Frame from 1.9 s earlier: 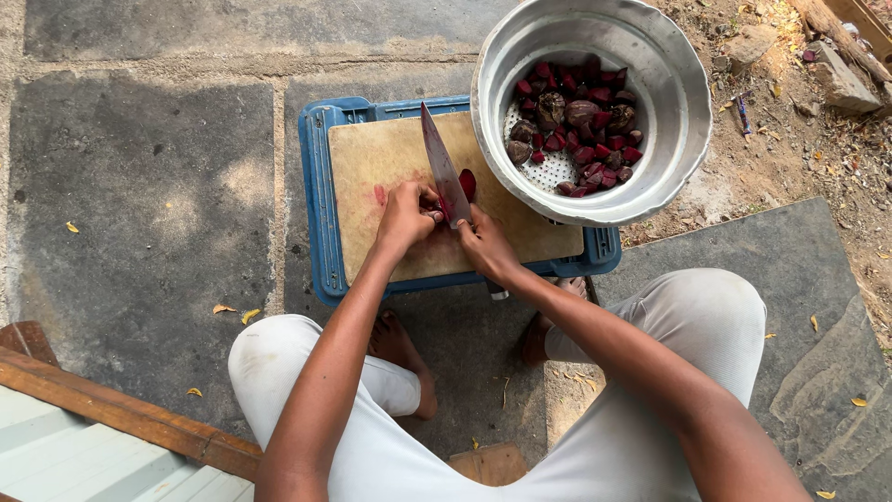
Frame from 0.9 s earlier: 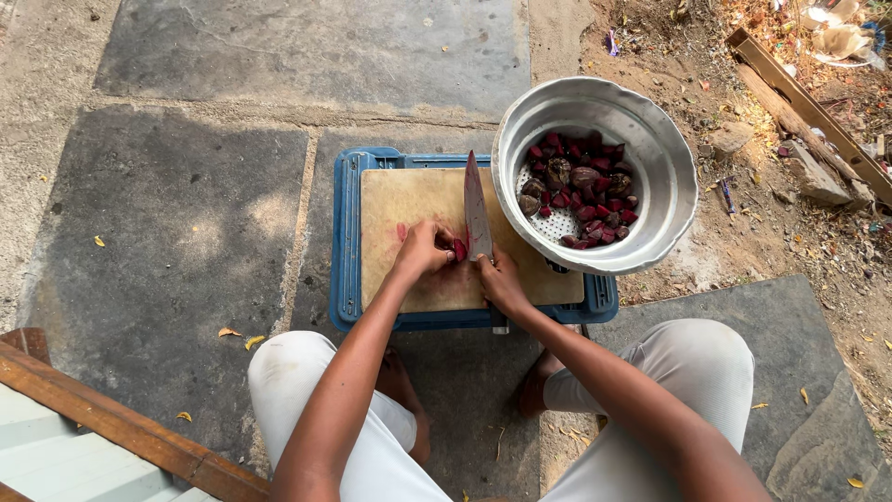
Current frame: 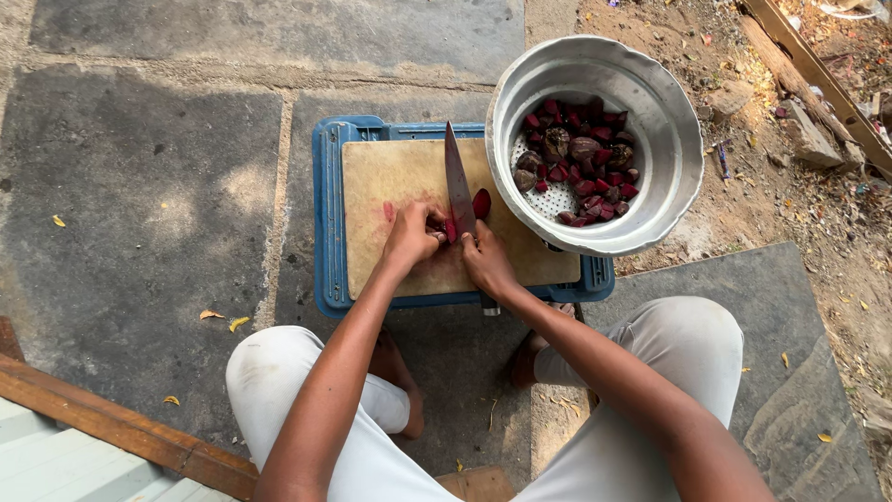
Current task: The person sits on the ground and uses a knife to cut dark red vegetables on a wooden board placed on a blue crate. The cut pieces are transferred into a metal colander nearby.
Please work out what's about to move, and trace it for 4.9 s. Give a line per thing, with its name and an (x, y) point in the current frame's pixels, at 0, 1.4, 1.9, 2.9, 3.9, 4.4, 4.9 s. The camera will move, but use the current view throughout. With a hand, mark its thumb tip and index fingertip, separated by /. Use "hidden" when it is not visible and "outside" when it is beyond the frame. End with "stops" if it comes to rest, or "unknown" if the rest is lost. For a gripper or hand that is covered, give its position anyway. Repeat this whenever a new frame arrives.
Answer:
large kitchen knife with black handle: (466, 219) (480, 221) (487, 223) (458, 221) (467, 216) stops
left hand: (440, 235)/(443, 223) (434, 229)/(437, 221) (462, 251)/(456, 223) (437, 241)/(436, 217) (445, 234)/(441, 216) stops
right hand: (465, 232)/(464, 234) (478, 240)/(479, 252) (485, 237)/(480, 240) (460, 234)/(459, 236) stops

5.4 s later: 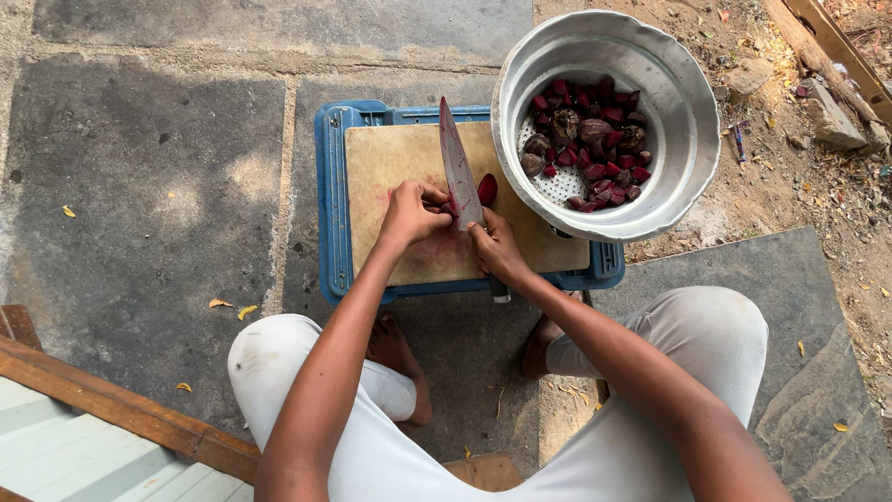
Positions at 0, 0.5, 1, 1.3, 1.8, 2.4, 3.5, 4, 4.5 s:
left hand: (448, 218)/(445, 201) (447, 223)/(448, 204) (449, 218)/(446, 202) (448, 215)/(447, 201) (445, 219)/(447, 202) (446, 216)/(444, 200) (436, 225)/(435, 204) (439, 220)/(435, 203) (446, 201)/(430, 165)

